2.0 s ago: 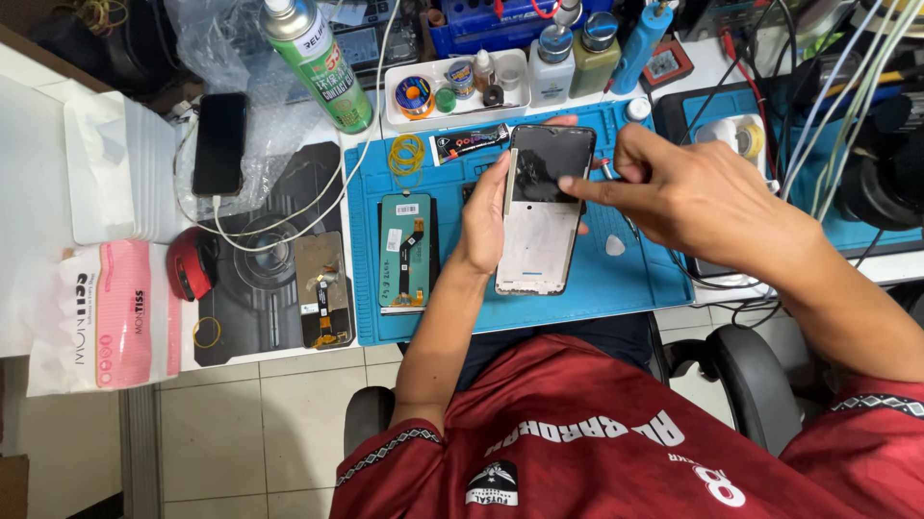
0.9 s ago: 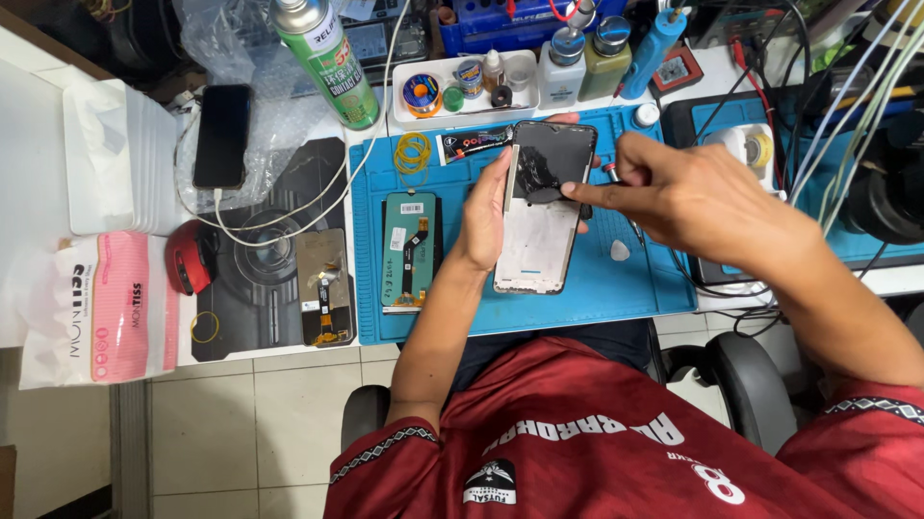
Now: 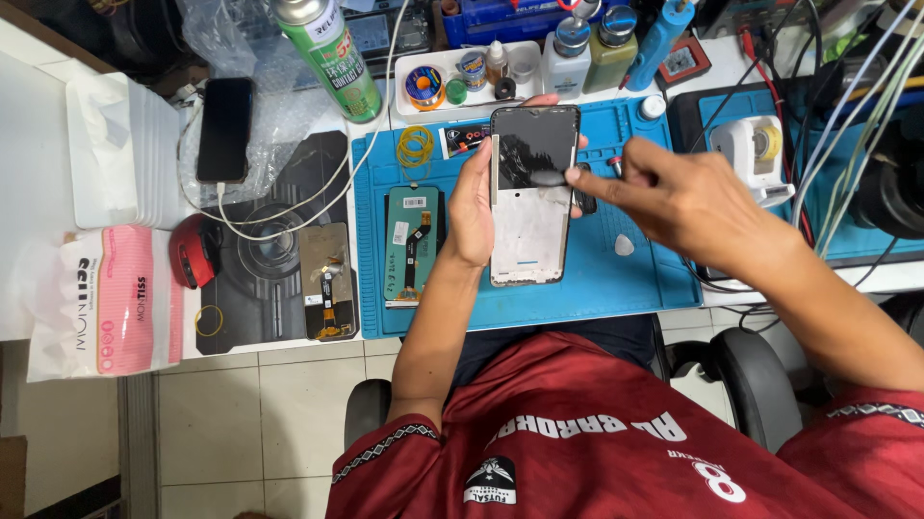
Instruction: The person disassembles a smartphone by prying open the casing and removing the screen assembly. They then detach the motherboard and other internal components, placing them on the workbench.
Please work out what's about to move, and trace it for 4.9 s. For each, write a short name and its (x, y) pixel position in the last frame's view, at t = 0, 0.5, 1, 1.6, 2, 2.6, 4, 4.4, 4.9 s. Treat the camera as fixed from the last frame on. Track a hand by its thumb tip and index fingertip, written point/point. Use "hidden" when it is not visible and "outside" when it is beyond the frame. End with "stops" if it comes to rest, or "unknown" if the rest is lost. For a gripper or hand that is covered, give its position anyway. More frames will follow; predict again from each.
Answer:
smartphone chassis with motherboard: (533, 196) (535, 196) (542, 206) (546, 206) (549, 203) (540, 200) (457, 150) (448, 162) (431, 163)
black and red toothbrush: (560, 177) (565, 188) (539, 161) (545, 167) (548, 158) (547, 168) (525, 227) (561, 193) (599, 120)
left hand: (482, 139)/(547, 104) (483, 140)/(550, 111) (495, 151)/(561, 117) (500, 147)/(563, 114) (502, 144)/(563, 118) (492, 142)/(554, 109) (369, 163)/(387, 90) (358, 197)/(375, 116) (349, 208)/(371, 117)
right hand: (628, 197)/(575, 177) (625, 205)/(579, 189) (607, 192)/(552, 162) (610, 198)/(553, 167) (622, 194)/(564, 160) (605, 193)/(558, 167) (563, 257)/(533, 225) (587, 225)/(569, 196) (635, 151)/(617, 121)

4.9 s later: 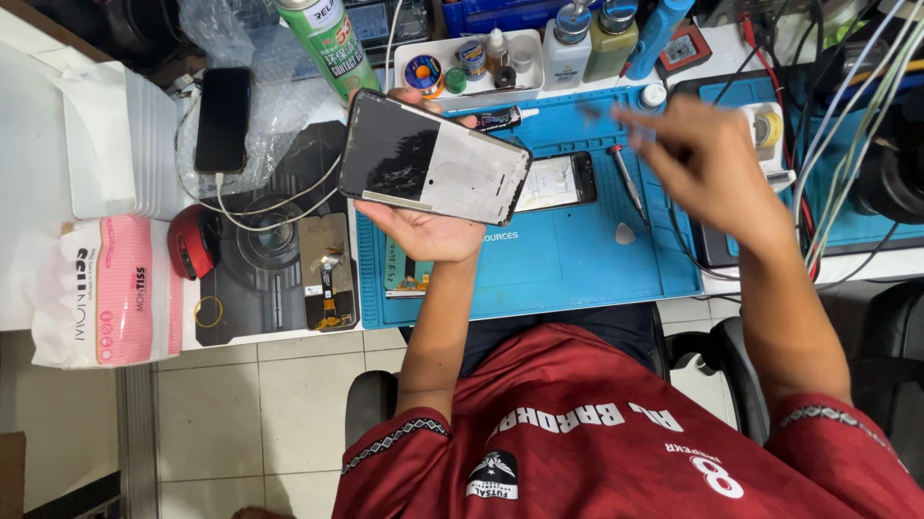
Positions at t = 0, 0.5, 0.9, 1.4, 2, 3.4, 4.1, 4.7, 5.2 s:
smartphone chassis with motherboard: (433, 159) (444, 153) (428, 142) (439, 144) (438, 144) (442, 151) (455, 157) (466, 164) (495, 166)
black and red toothbrush: (605, 114) (588, 22) (589, 62) (543, 199) (528, 218) (570, 177) (565, 211) (586, 202) (578, 182)
left hand: (349, 205)/(372, 110) (372, 180)/(403, 96) (358, 182)/(387, 92) (362, 190)/(399, 93) (360, 189)/(396, 96) (364, 198)/(400, 106) (376, 195)/(418, 108) (384, 187)/(436, 109) (416, 157)/(480, 98)
right hand: (642, 146)/(624, 115) (610, 42)/(593, 26) (612, 105)/(600, 68) (576, 229)/(552, 200) (568, 241)/(544, 213) (589, 216)/(572, 185) (597, 229)/(578, 203) (613, 224)/(598, 198) (626, 205)/(595, 183)

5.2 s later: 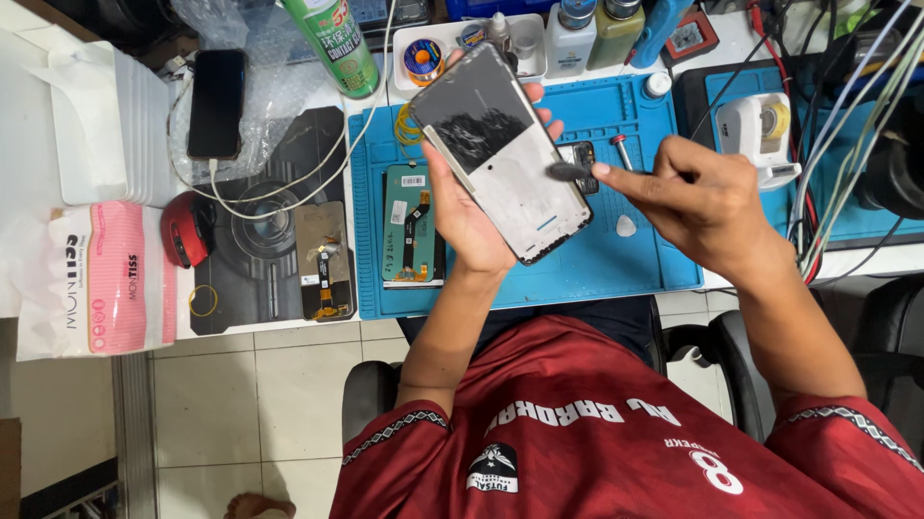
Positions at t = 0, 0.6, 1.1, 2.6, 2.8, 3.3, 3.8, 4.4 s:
smartphone chassis with motherboard: (500, 154) (532, 168) (550, 187) (561, 230) (561, 235) (563, 242) (574, 244) (571, 243)
black and red toothbrush: (585, 172) (607, 163) (614, 161) (641, 187) (654, 165) (662, 175) (639, 176) (652, 174)
left hand: (418, 144)/(484, 83) (457, 137)/(517, 80) (487, 145)/(547, 102) (522, 170)/(595, 182) (526, 174)/(595, 167) (526, 180)/(597, 163) stops
right hand: (633, 195)/(602, 172) (651, 191)/(620, 168) (654, 185)/(624, 163) (704, 196)/(660, 175) (709, 179)/(672, 160) (721, 195)/(680, 170) (685, 193)/(650, 169) (689, 199)/(663, 169)

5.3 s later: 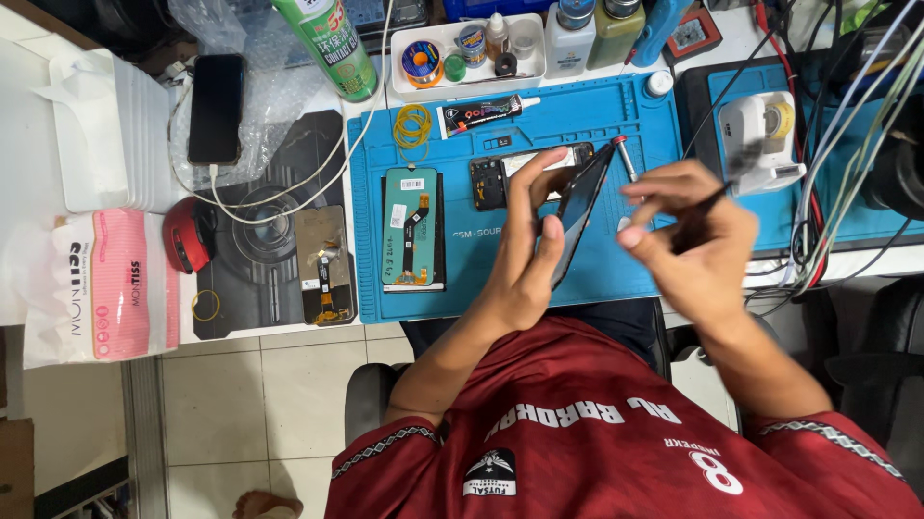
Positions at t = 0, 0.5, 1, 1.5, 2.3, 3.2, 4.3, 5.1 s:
smartphone chassis with motherboard: (579, 216) (554, 188) (566, 205) (558, 211) (568, 241) (558, 213) (547, 241) (552, 246)
black and red toothbrush: (703, 209) (654, 151) (656, 155) (615, 177) (656, 165) (668, 157) (598, 223) (593, 115)
left hand: (555, 221)/(553, 162) (580, 206)/(516, 141) (547, 182)/(538, 166) (555, 189)/(546, 167) (557, 201)/(561, 188) (542, 169)/(529, 126) (526, 274)/(489, 204) (519, 279)/(496, 206)
right hand: (612, 229)/(630, 190) (598, 173)/(596, 172) (578, 163)/(587, 152) (563, 171)/(571, 162) (595, 180)/(605, 158) (592, 188)/(609, 143) (575, 261)/(569, 193) (596, 120)/(590, 102)

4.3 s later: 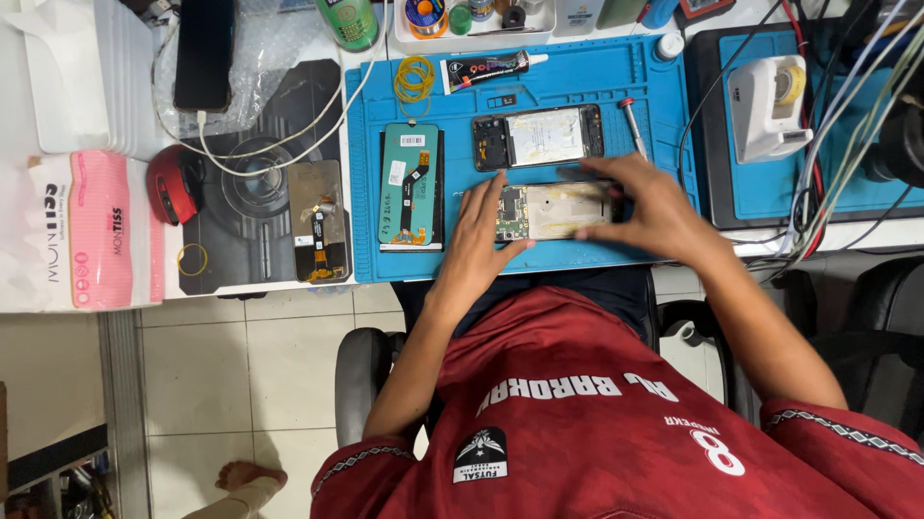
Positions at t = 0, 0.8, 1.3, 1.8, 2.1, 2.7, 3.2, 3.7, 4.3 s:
black and red toothbrush: (612, 192) (610, 80) (602, 69) stops
silver screwdriver with red cap: (637, 136) (637, 136) (644, 162) (540, 189) (547, 179) (542, 183) (533, 191) (532, 183) (527, 188)
left hand: (533, 244)/(499, 169) (526, 249)/(506, 172) (530, 250)/(508, 167) (529, 240)/(532, 205) (529, 240)/(535, 204) (528, 242)/(533, 207) (525, 241)/(527, 196) (529, 241)/(530, 190) (587, 432)/(619, 440)
right hand: (585, 232)/(584, 160) (612, 86)/(608, 66) (632, 123)/(642, 84) (549, 179)/(538, 149) (559, 172)/(553, 142) (554, 188)/(543, 167) (546, 207)/(544, 194) (540, 222)/(532, 197) (537, 221)/(533, 202)

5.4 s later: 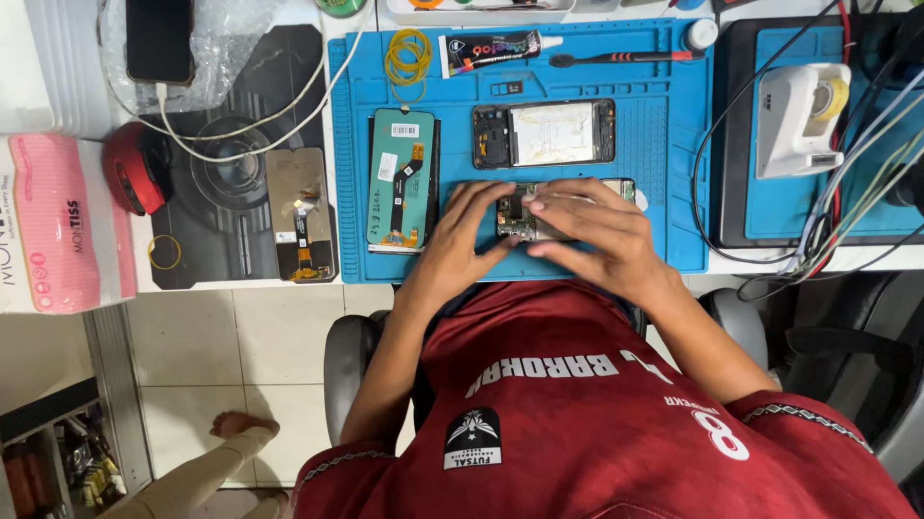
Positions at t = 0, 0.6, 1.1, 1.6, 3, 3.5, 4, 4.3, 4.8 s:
silver screwdriver with red cap: (533, 213) (531, 198) (531, 201) (529, 201) (533, 207) (527, 212) (526, 205) (544, 191) (537, 196)
white phone battery: (553, 134) (553, 134) (553, 134) (553, 134) (565, 129) (640, 107) (648, 112) stops
left hand: (518, 243)/(511, 183) (530, 246)/(525, 200) (528, 244)/(522, 202) (528, 229)/(521, 186) (524, 111)/(531, 73) (604, 87)/(613, 57) (614, 90)/(629, 60) (556, 121)/(564, 111) (511, 220)/(519, 198)
right hand: (537, 239)/(533, 201) (547, 210)/(535, 184) (545, 217)/(537, 184) (541, 213)/(537, 186) (532, 233)/(534, 194) (528, 236)/(526, 201) (541, 218)/(523, 191) (553, 199)/(544, 169) (550, 207)/(543, 174)

